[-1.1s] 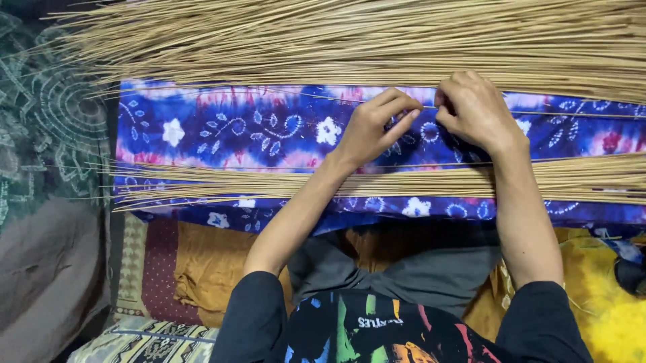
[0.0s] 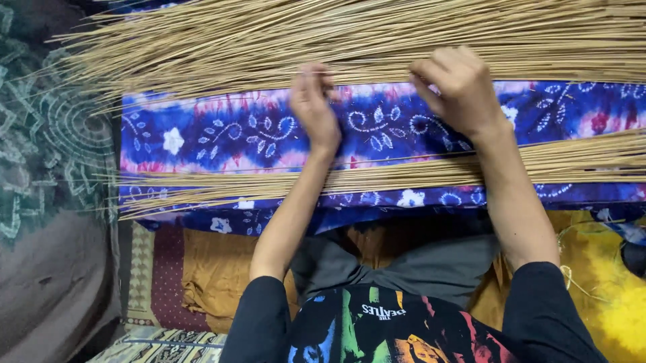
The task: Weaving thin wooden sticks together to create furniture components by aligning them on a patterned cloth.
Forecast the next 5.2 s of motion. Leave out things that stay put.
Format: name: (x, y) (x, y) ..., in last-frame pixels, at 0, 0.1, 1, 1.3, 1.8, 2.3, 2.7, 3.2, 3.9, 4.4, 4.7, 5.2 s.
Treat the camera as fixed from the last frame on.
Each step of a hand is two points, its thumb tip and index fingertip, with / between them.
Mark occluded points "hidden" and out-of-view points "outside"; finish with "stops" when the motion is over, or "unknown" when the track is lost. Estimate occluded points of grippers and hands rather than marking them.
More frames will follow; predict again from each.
thin wooden stick: (404, 71) (386, 60) (310, 76) (251, 89) (239, 85) (246, 91) (260, 88) (254, 87) stops
left hand: (312, 70)/(324, 67) (249, 72)/(268, 71) (325, 72)/(330, 66) (358, 81)/(360, 73) (370, 80)/(371, 69) (384, 94)/(384, 73) (365, 80)/(371, 72) (357, 79)/(363, 72) (352, 76)/(358, 70) stops
right hand: (414, 71)/(413, 71) (440, 52)/(456, 59) (454, 59)/(458, 46) (418, 82)/(416, 65) (431, 73)/(415, 73) (477, 50)/(462, 47) (431, 65)/(421, 66) (416, 83)/(413, 72) (443, 63)/(427, 62) (442, 64)/(439, 58) (434, 62)/(433, 64) (447, 56)/(445, 62)

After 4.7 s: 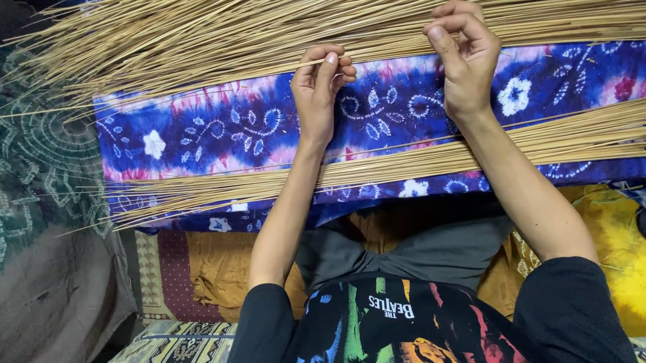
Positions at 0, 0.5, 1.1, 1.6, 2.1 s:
left hand: (334, 58)/(340, 49) (331, 57)/(338, 49) (333, 59)/(338, 51) (334, 62)/(339, 56) (347, 63)/(353, 56)
right hand: (427, 31)/(427, 33) (442, 25)/(440, 32) (431, 32)/(432, 30) (424, 44)/(423, 46) (421, 40)/(421, 44)

